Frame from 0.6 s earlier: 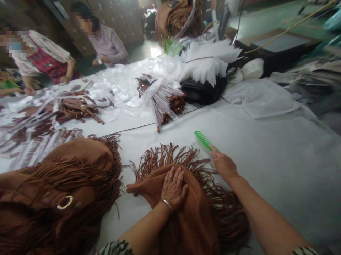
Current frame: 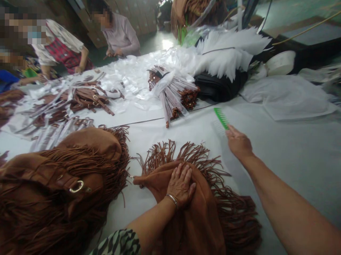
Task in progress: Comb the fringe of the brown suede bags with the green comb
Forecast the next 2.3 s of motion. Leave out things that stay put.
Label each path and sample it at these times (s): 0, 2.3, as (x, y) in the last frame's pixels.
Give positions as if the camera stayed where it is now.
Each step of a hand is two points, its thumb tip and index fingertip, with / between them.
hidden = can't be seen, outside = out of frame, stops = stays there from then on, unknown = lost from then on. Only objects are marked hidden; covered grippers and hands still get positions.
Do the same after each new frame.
brown suede fringed bag: (191, 211) (167, 216)
left hand: (194, 183)/(191, 168) (209, 181)/(203, 186)

